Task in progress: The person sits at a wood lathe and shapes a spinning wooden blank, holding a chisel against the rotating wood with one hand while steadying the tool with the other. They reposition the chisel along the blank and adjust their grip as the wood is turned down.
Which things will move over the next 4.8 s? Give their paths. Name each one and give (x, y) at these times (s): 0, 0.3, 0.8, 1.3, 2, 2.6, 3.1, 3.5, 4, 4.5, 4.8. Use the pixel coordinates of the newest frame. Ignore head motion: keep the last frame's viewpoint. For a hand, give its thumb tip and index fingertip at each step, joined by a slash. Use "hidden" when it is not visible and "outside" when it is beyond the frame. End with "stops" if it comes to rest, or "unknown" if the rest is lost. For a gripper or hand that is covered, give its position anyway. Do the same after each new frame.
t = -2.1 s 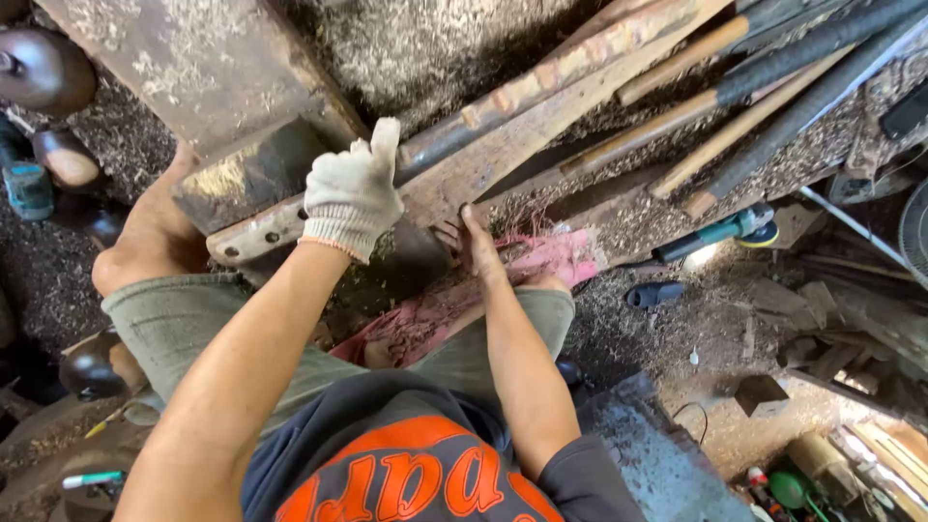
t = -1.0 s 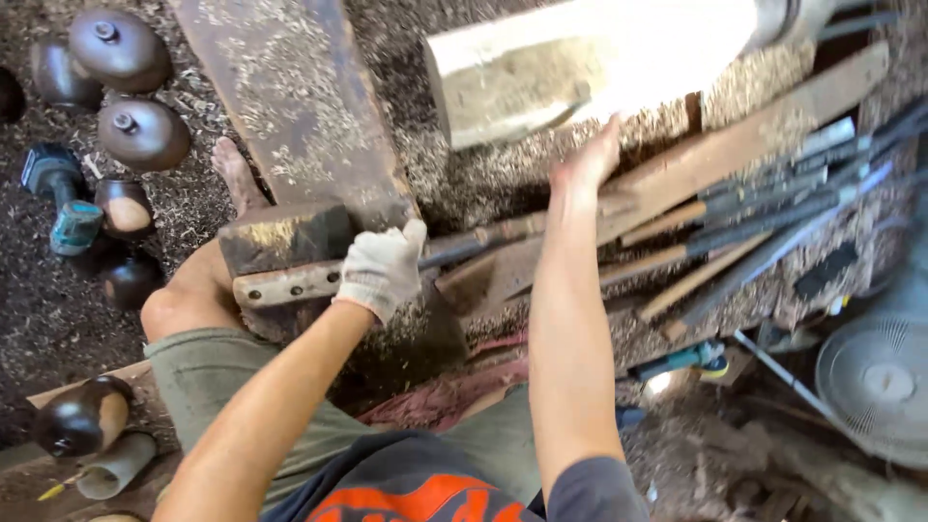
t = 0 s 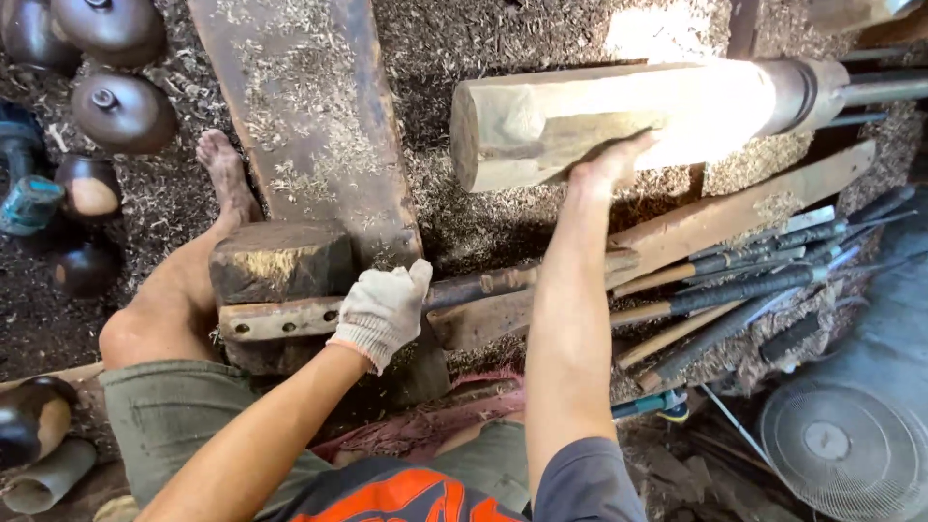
pale faceted wooden blank: (612, 123) (612, 119) (612, 115) (630, 120) (625, 123) (613, 115) (604, 111) (666, 122) stops
long chisel with black-wrapped handle: (740, 290) (740, 290) (740, 290) (740, 290) (740, 290) (740, 290) (740, 290) (740, 290) (746, 269) (790, 285) (867, 310)
left hand: (407, 301)/(414, 281) (408, 309)/(414, 288) (407, 299)/(415, 284) (409, 309)/(415, 291) (407, 303)/(417, 287) (410, 295)/(418, 276) (402, 314)/(412, 295) (426, 300)/(428, 255) (446, 288)/(448, 238) (432, 280)/(439, 227) (444, 285)/(445, 231)
right hand: (664, 128)/(639, 137) (671, 164)/(644, 138) (641, 187)/(610, 159) (645, 160)/(623, 136) (675, 150)/(664, 152) (657, 154)/(627, 150) (633, 124)/(613, 128) (682, 207)/(692, 203) (608, 289)/(615, 293) (639, 316)/(654, 310) (733, 366)/(733, 347)

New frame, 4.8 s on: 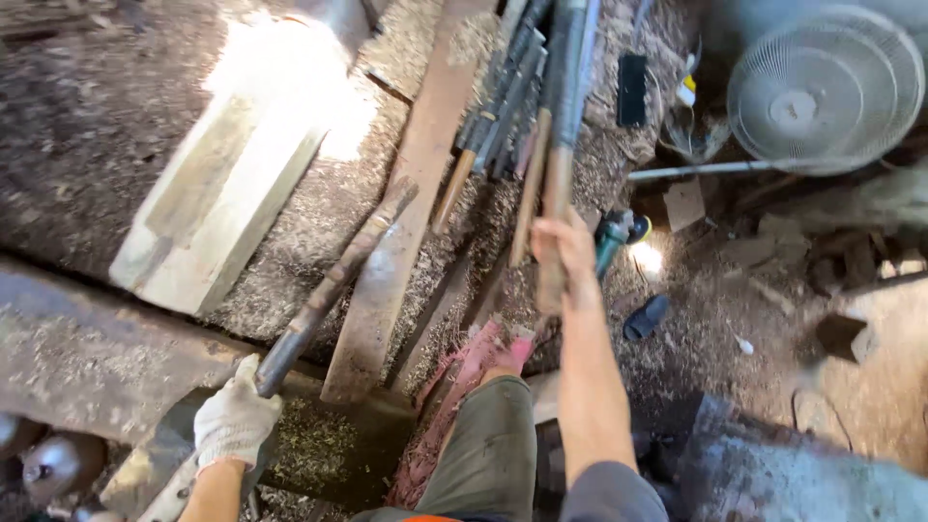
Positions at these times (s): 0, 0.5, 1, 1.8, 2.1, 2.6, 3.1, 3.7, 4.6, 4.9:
long chisel with black-wrapped handle: (570, 75) (571, 273) (463, 269) (525, 170) (571, 97) (611, 36) (695, 211) (562, 388) (462, 467) (457, 461)
wooden tool rest with block base and long arm: (196, 471) (196, 471) (196, 471) (196, 471) (196, 471) (196, 471) (196, 471) (196, 471) (235, 421) (229, 437)
left hand: (273, 401)/(246, 364) (285, 400)/(273, 378) (281, 383)/(274, 367) (281, 386)/(275, 362) (278, 389)/(270, 368) (279, 382)/(275, 360) (282, 376)/(277, 357) (280, 373)/(276, 354) (280, 375)/(278, 357) (265, 389)/(272, 377)
right hand: (536, 222)/(543, 200) (547, 337)/(558, 320) (496, 260)/(490, 245) (551, 75)/outside (588, 17)/outside outside (738, 184)/(701, 132) (593, 408)/(577, 354) (498, 487)/(486, 411) (497, 488)/(486, 411)

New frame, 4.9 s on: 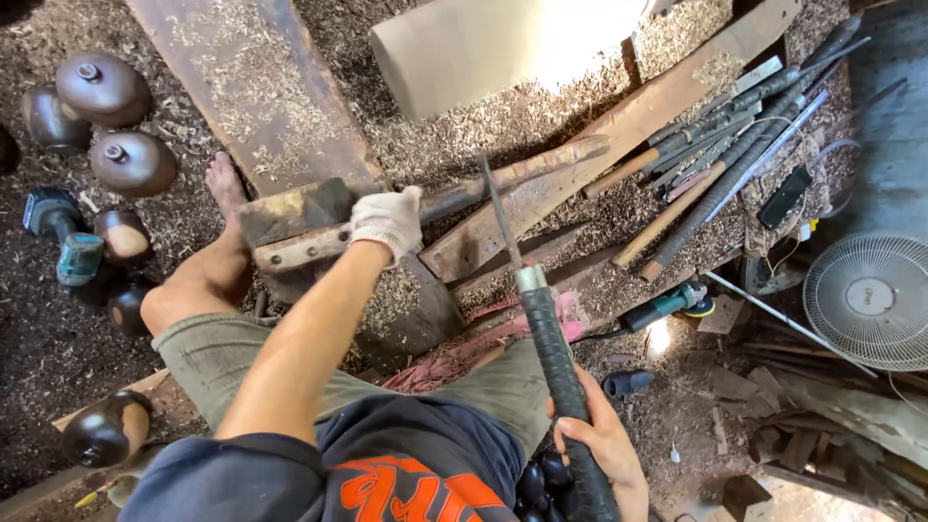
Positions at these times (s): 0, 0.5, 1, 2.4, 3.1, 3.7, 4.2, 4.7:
long chisel with black-wrapped handle: (563, 380) (525, 380) (503, 361) (514, 341) (532, 333) (511, 335) (476, 354) (485, 351)
wooden tool rest with block base and long arm: (349, 236) (291, 226) (278, 236) stops
left hand: (402, 220)/(408, 215) (357, 200)/(366, 192) (426, 207)/(448, 188) (435, 209)/(440, 192) (434, 211)/(438, 191) (431, 200)/(438, 180) (430, 196)/(445, 181) (420, 201)/(436, 183)
right hand: (558, 423)/(567, 362) (525, 425)/(531, 369) (492, 403)/(510, 325) (514, 391)/(520, 315) (535, 381)/(532, 304) (484, 327)/(493, 252) (453, 340)/(482, 272) (459, 341)/(481, 270)

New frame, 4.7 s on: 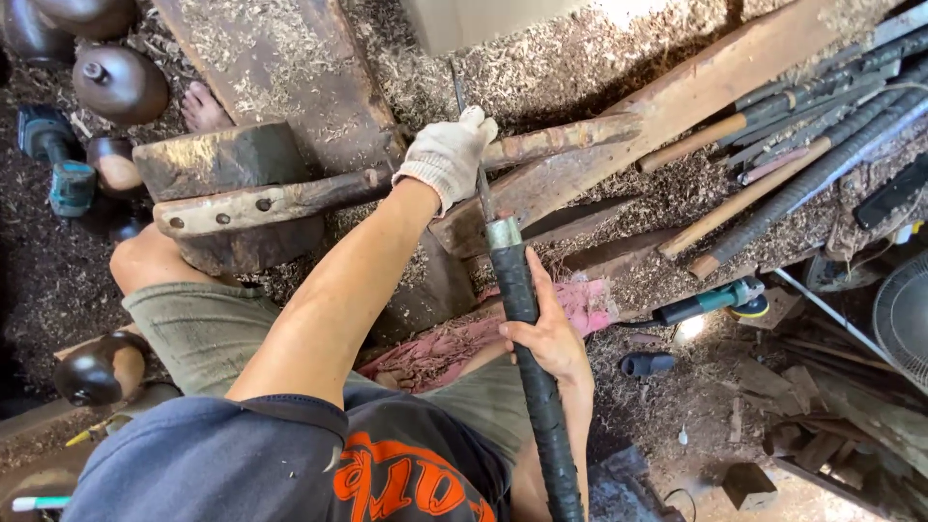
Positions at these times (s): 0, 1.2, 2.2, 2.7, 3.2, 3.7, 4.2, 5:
long chisel with black-wrapped handle: (531, 345) (583, 327) (522, 340) (517, 340) (540, 334) (564, 328) (581, 323) (544, 341)
right hand: (501, 332)/(531, 248) (550, 320)/(558, 232) (495, 327)/(527, 247) (492, 325)/(523, 247) (512, 322)/(533, 241) (534, 320)/(547, 238) (549, 318)/(557, 234) (516, 331)/(539, 252)

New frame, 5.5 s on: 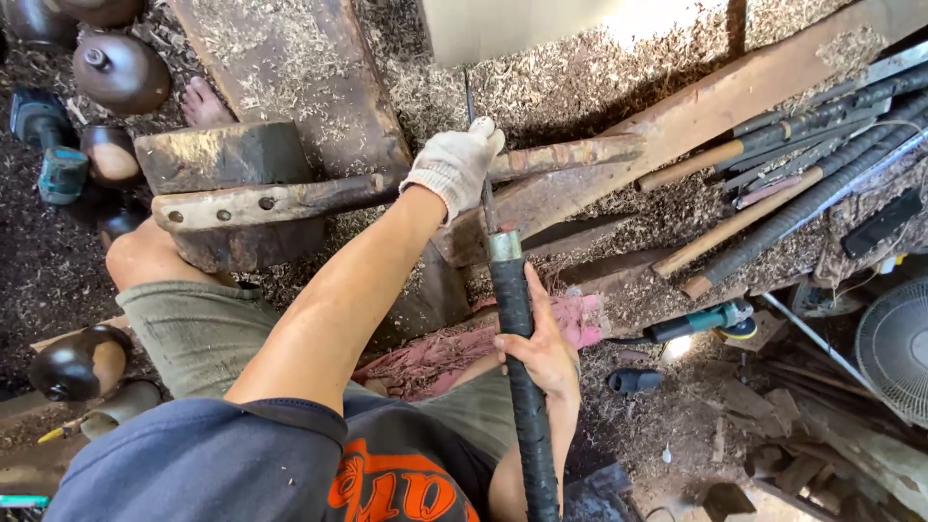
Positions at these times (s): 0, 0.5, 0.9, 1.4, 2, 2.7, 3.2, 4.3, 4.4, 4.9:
long chisel with black-wrapped handle: (523, 357) (525, 357) (543, 353) (568, 344) (583, 340) (541, 353) (532, 355) (574, 344) (581, 337) (587, 346)
left hand: (470, 169)/(488, 150) (474, 165)/(492, 149) (473, 165)/(487, 150) (481, 170)/(494, 151) (482, 177)/(494, 154) (478, 165)/(496, 148) (484, 158)/(497, 147) (483, 169)/(493, 149) (479, 171)/(493, 145) (494, 167)/(509, 139)
right hand: (496, 342)/(530, 266) (499, 342)/(533, 264) (515, 341)/(540, 263) (540, 335)/(557, 256) (552, 335)/(564, 253) (513, 341)/(540, 264) (505, 341)/(536, 264) (546, 336)/(561, 254) (548, 331)/(565, 247) (559, 317)/(556, 269)

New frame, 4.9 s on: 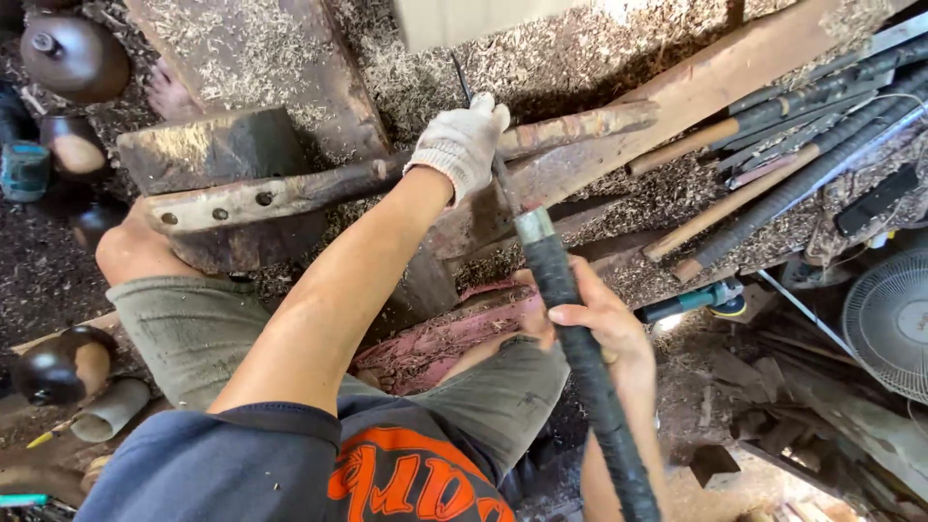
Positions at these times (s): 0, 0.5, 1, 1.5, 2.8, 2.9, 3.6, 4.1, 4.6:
long chisel with black-wrapped handle: (579, 339) (517, 351) (533, 351) (547, 346) (534, 349) (531, 351) (521, 352) (534, 346) (558, 344)
left hand: (479, 156)/(494, 125) (472, 153)/(495, 130) (460, 163)/(485, 134) (463, 159)/(483, 136) (461, 164)/(487, 129) (462, 161)/(492, 127) (471, 152)/(503, 124) (463, 153)/(492, 127) (476, 151)/(481, 129)
right hand: (549, 311)/(546, 261) (491, 327)/(529, 248) (502, 330)/(531, 246) (516, 328)/(540, 242) (506, 331)/(533, 249) (504, 330)/(532, 248) (495, 329)/(530, 252) (507, 327)/(533, 247) (527, 329)/(546, 246)

